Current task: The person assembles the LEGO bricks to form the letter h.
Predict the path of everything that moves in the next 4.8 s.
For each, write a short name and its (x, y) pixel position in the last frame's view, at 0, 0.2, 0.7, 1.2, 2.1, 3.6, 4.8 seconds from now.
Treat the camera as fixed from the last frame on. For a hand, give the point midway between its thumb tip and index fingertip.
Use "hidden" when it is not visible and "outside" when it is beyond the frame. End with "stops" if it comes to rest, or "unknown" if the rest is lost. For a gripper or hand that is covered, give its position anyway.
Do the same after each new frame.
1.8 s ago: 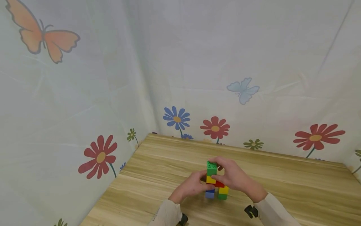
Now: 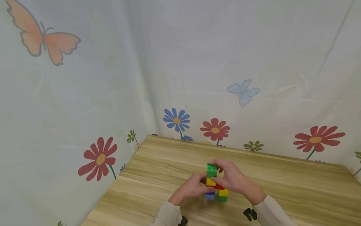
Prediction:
multicolored LEGO letter h: (215, 186) (215, 186) (216, 186) (219, 186) (225, 183) stops
left hand: (212, 181) (212, 181) (213, 181) (213, 184) (217, 177) (221, 180) (221, 184)
right hand: (205, 171) (205, 170) (206, 170) (218, 177) (226, 180) (226, 183) (227, 183)

